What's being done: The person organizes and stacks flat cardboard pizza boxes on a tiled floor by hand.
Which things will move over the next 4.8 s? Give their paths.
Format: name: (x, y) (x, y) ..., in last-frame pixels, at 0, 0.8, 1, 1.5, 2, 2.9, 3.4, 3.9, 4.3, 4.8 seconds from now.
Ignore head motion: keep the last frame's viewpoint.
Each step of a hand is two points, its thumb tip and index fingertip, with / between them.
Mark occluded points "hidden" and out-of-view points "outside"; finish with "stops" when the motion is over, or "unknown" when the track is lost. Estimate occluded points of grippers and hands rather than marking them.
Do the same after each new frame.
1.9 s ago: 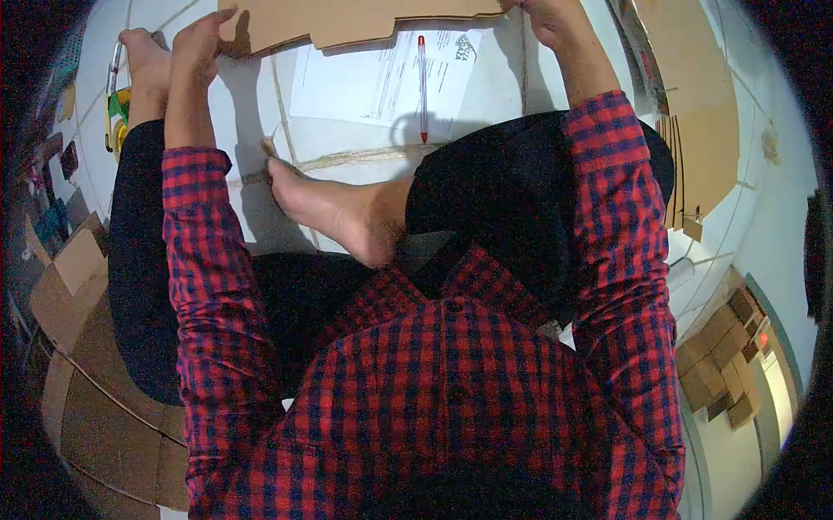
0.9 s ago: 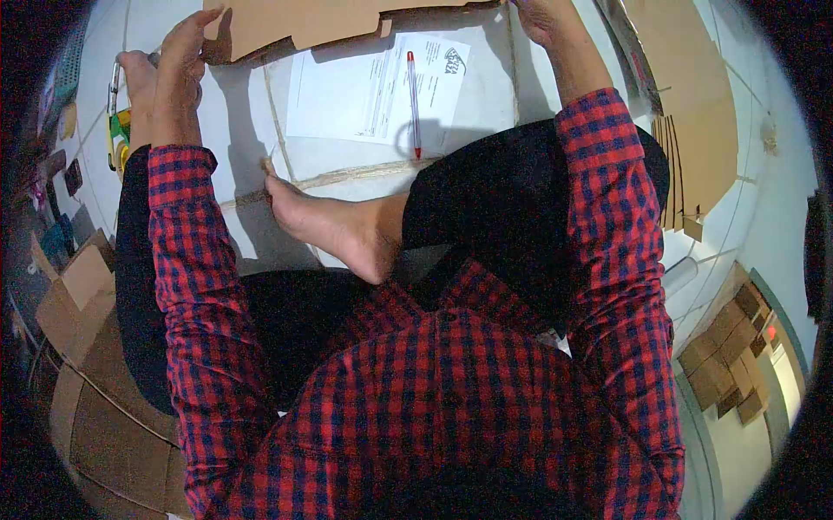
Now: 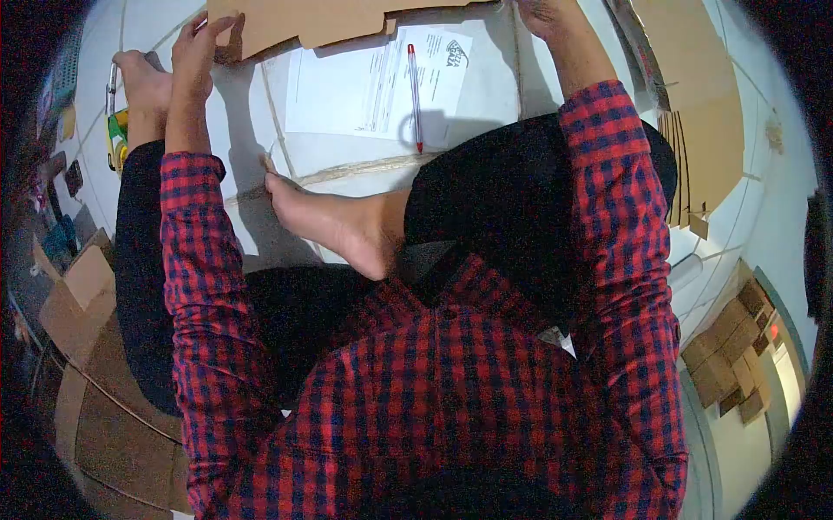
flat cardboard pizza box blank: (349, 18) (349, 12) (353, 1) outside (576, 127) (679, 105) (612, 118) (627, 134) (570, 267) hidden
left hand: (230, 20)/(213, 11) (236, 20)/(214, 16) (237, 20)/(213, 17) (177, 65)/(132, 43) (247, 32)/outside (424, 16)/outside (436, 34)/(451, 8) (430, 7)/(500, 11) (479, 38)/(480, 22) unknown
right hand: outside outside outside (626, 20)/outside (689, 316)/(707, 250) (747, 182)/(756, 136) (724, 173)/(727, 152) (713, 167)/(707, 156) (747, 198)/(732, 148) unknown

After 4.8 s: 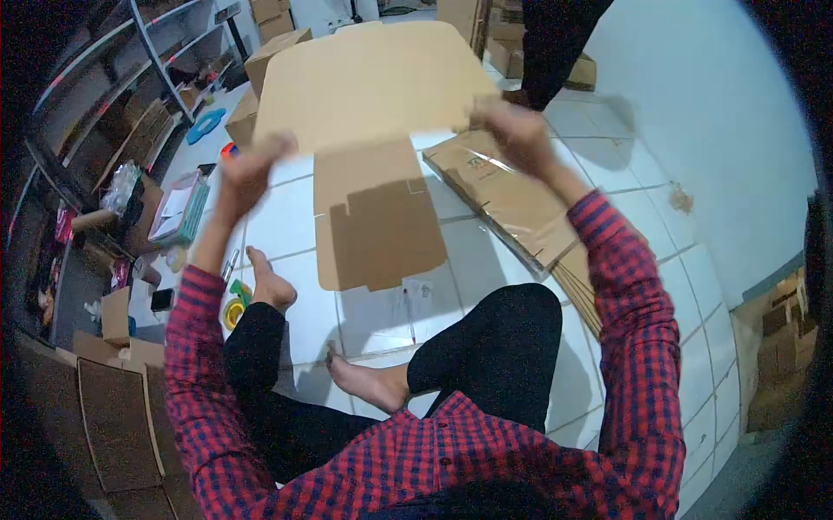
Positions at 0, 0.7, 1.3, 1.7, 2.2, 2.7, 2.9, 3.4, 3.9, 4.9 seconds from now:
flat cardboard pizza box blank: (375, 84) (375, 233) (382, 233) (435, 182) (604, 227) (617, 259) (617, 259) (612, 260) (618, 255) (613, 261)
plastic-wrapped bundle of printed pizza boxes: (501, 195) (501, 195) (501, 195) (501, 195) (501, 195) (501, 195) (501, 195) (537, 197) (547, 183) (539, 193)
left hand: (264, 158)/(283, 143) (347, 274)/(341, 265) (332, 272)/(315, 277) (347, 258)/(354, 252) (537, 229)/(530, 213) (578, 239)/(574, 228) (578, 243)/(574, 227) (542, 274)/(565, 241) (556, 215)/(568, 194) (548, 252)/(574, 233)
right hand: (487, 125)/(475, 112) (434, 264)/(429, 255) (434, 238)/(434, 237) (515, 233)/(511, 224) (633, 309)/(628, 304) (630, 318)/(643, 320) (607, 305)/(622, 288) (597, 298)/(615, 282) (600, 300)/(619, 283) (593, 295)/(610, 280)

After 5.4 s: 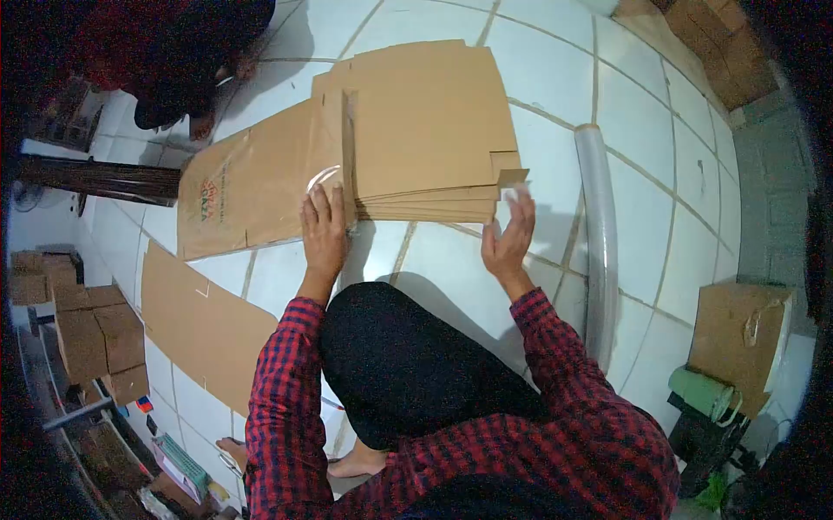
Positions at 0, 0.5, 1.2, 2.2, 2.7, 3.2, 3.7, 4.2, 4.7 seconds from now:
flat cardboard pizza box blank: (206, 322) (206, 322) (200, 349) (102, 425) (96, 414) (183, 467) (81, 419) (270, 413) (284, 408)
plastic-wrapped bundle of printed pizza boxes: (267, 179) (270, 178) (281, 165) stops
left hand: (336, 219)/(335, 185) (339, 226)/(335, 187) (245, 394)/(234, 411) unknown
right hand: (486, 220)/(507, 187) (491, 205)/(492, 166) (248, 322)/(249, 286) (122, 334)/(113, 306) unknown

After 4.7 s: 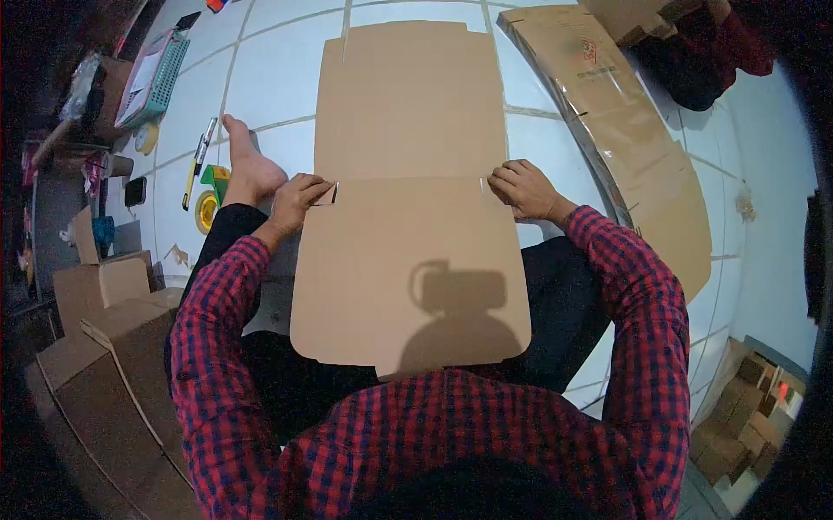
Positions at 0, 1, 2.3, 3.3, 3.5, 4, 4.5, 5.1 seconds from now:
flat cardboard pizza box blank: (410, 201) (414, 99) (419, 85) (591, 79) (694, 188) (680, 243) (691, 250) (693, 246)
plastic-wrapped bundle of printed pizza boxes: (588, 110) (588, 110) (588, 110) (588, 110) (588, 110) (588, 110) (588, 110) (616, 114)
left hand: (327, 205)/(330, 182) (358, 159)/(351, 125) (359, 149)/(350, 119) (417, 88)/(417, 90) (621, 114)/(599, 119) (680, 199)/(663, 183) (673, 188)/(666, 175) (632, 159)/(628, 171)
right hand: (502, 207)/(494, 179) (487, 157)/(506, 159) (492, 145)/(493, 139) (630, 229)/(640, 199) (669, 302)/(683, 293) (663, 313)/(671, 317) (657, 230)/(680, 214) (659, 233)/(673, 212)

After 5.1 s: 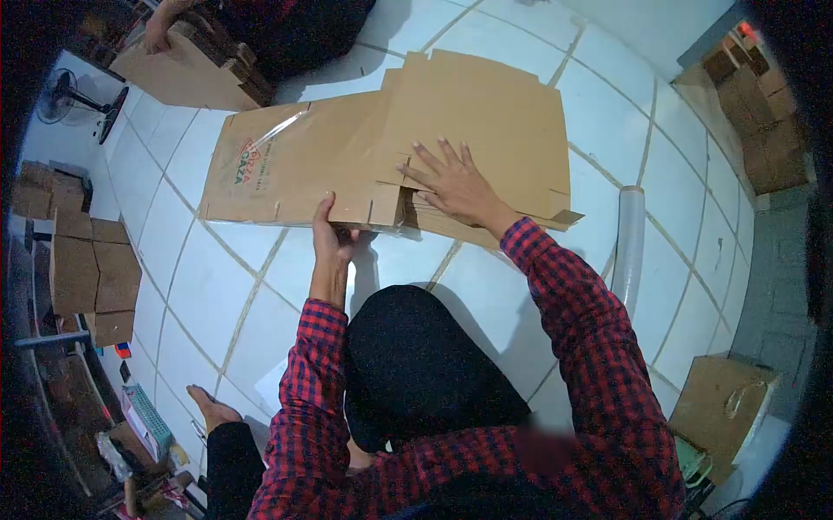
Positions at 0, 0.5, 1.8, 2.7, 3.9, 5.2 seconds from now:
plastic-wrapped bundle of printed pizza boxes: (306, 162) (259, 218) (156, 260) stops
stack of folded cardboard pizza boxes: (478, 149) (478, 149) (470, 151) (451, 195) (405, 167) (375, 132)
left hand: (328, 194)/(344, 197) (215, 269)/(229, 260) (399, 180)/(367, 172) (376, 240)/(360, 221) (333, 223)/(320, 205) (320, 217)/(310, 201)
right hand: (423, 192)/(400, 167) (428, 208)/(402, 185) (551, 198)/(553, 200) (543, 241)/(530, 234) (484, 209)/(490, 185) (470, 194)/(475, 167)

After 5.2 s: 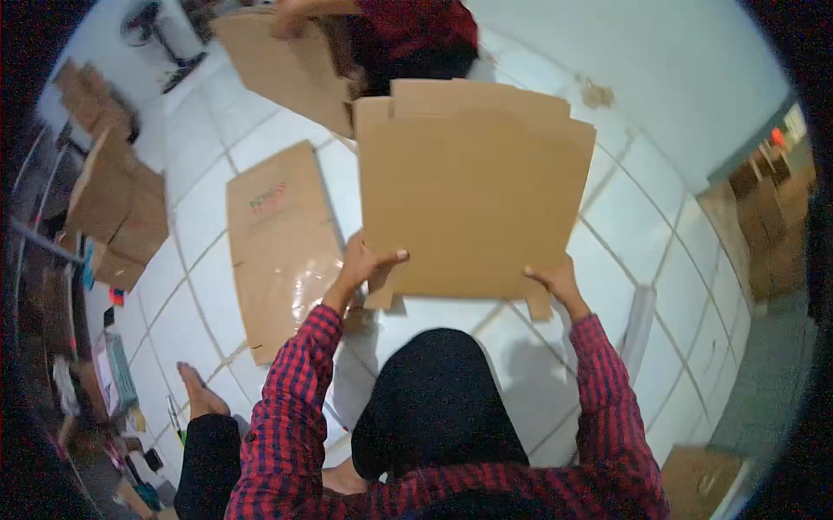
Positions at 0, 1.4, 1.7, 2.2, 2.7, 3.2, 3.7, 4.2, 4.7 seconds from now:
stack of folded cardboard pizza boxes: (471, 195) (280, 296) (277, 294) (272, 292) (272, 295) (283, 373) (369, 433) outside outside
left hand: (402, 251)/(394, 235) (268, 335)/(243, 314) unknown
right hand: (529, 268)/(536, 246) (337, 295)/(347, 290) (384, 308)/(373, 263) (358, 305)/(361, 291) (354, 310)/(360, 296) (352, 357)/(353, 310) (471, 506)/(496, 450) unknown

